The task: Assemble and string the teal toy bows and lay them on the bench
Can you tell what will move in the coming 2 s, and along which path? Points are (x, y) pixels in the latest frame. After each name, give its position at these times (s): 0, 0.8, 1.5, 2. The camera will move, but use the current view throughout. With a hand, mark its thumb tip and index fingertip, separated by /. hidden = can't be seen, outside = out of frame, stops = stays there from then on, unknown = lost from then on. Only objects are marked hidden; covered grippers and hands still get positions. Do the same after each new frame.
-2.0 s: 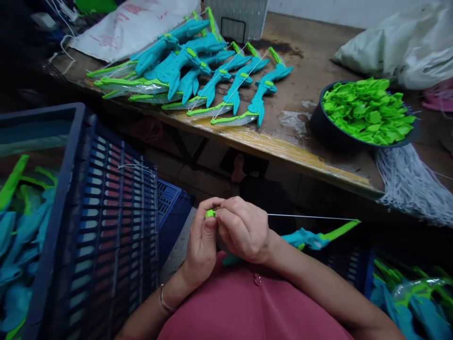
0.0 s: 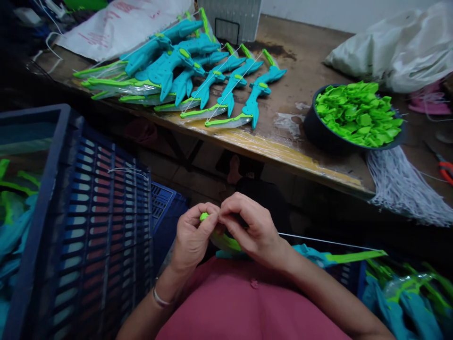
teal and green toy bow: (276, 253) (277, 251) (284, 255) (288, 267)
white bowstring: (304, 237) (302, 237) (310, 238) (331, 247)
right hand: (223, 217)/(221, 221) (230, 213)/(226, 218) (232, 219)/(231, 224) (244, 224)/(247, 232)

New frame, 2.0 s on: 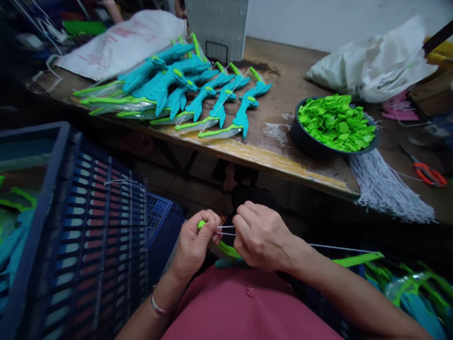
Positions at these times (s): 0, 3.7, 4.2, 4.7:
teal and green toy bow: (269, 262) (181, 89) stops
teal and green toy bow: hidden (248, 90) (242, 166) (248, 183)
small green plastic cap: hidden hidden (305, 157) (256, 184)
left hand: (216, 220)/(214, 234) (259, 112)/(244, 110) (249, 172)/(244, 174) (252, 189)/(249, 189)
right hand: (236, 229)/(240, 236) (343, 125)/(346, 125) (314, 152)/(312, 150) (262, 189)/(262, 185)

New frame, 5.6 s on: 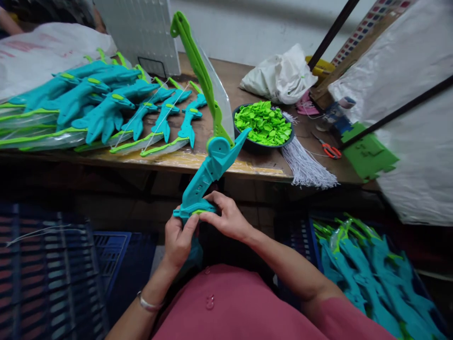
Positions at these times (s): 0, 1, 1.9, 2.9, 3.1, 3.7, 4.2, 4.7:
teal and green toy bow: (193, 212) (173, 194) (196, 231) (205, 265) (206, 266) (218, 281) (209, 265) (220, 252)
small green plastic cap: hidden hidden (206, 238) (208, 268) (210, 269) (221, 287) (210, 267) (208, 259)
left hand: (197, 213)/(199, 217) (167, 199)/(180, 212) (196, 244)/(203, 253) (215, 289)/(208, 306) (219, 289)/(211, 306) (226, 303)/(208, 304) (219, 286)/(207, 287) (226, 259)/(220, 260)
right hand: (198, 216)/(201, 207) (266, 128)/(267, 126) (210, 235)/(205, 239) (207, 275)/(194, 247) (208, 278)/(196, 248) (216, 293)/(214, 274) (205, 281)/(212, 259) (220, 255)/(224, 246)

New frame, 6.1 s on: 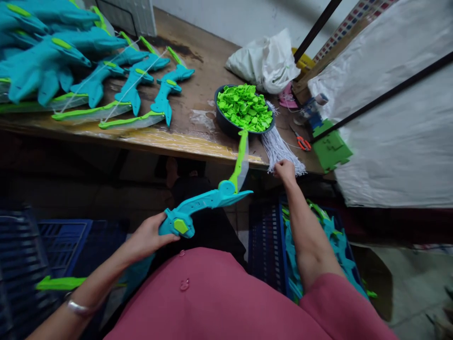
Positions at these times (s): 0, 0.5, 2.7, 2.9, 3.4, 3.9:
teal and green toy bow: (178, 224) (176, 213) (166, 248) (166, 250) (167, 250) (170, 249)
small green plastic cap: (180, 226) (176, 214) (168, 252) (168, 255) stops
white bowstring: (274, 170) (271, 170) (248, 192) (243, 196) (241, 198) (204, 212)
left hand: (181, 234)/(177, 225) (181, 227)/(174, 223) (163, 257)/(164, 242) (161, 258)/(162, 244) stops
right hand: (271, 163)/(274, 164) (270, 163)/(272, 164) (254, 173)/(250, 173) (250, 175)/(246, 177) (247, 177)/(243, 179) (240, 176)/(240, 172)

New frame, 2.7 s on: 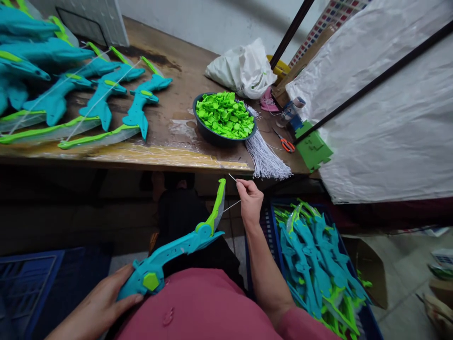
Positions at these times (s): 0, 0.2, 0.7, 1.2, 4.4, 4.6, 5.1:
teal and green toy bow: (147, 277) (148, 279) (149, 279) (151, 279) outside (126, 307) (110, 314)
white bowstring: (234, 203) (229, 208) (227, 210) (189, 230) (129, 257) (61, 284) (145, 261)
left hand: (143, 290)/(146, 269) (141, 291)/(144, 272) (142, 293)/(144, 276) (143, 291)/(146, 273) outside/(14, 276) (13, 298)/(26, 280) (24, 302)/(28, 306)
right hand: (238, 182)/(235, 182) (235, 185)/(231, 187) (232, 186)/(229, 188) (225, 185)/(225, 181) outside (1, 286)/outside outside/(6, 312)

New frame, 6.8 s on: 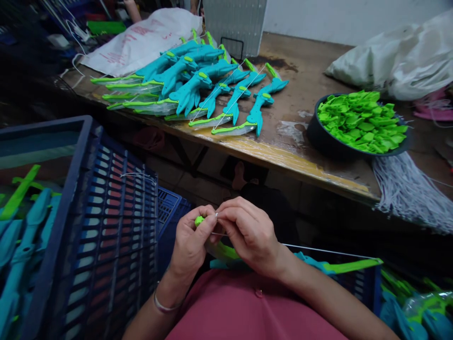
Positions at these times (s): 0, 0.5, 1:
white bowstring: (297, 246) (294, 244) (307, 244)
right hand: (222, 219)/(218, 223) (224, 218)/(222, 220) (226, 220)/(228, 224)

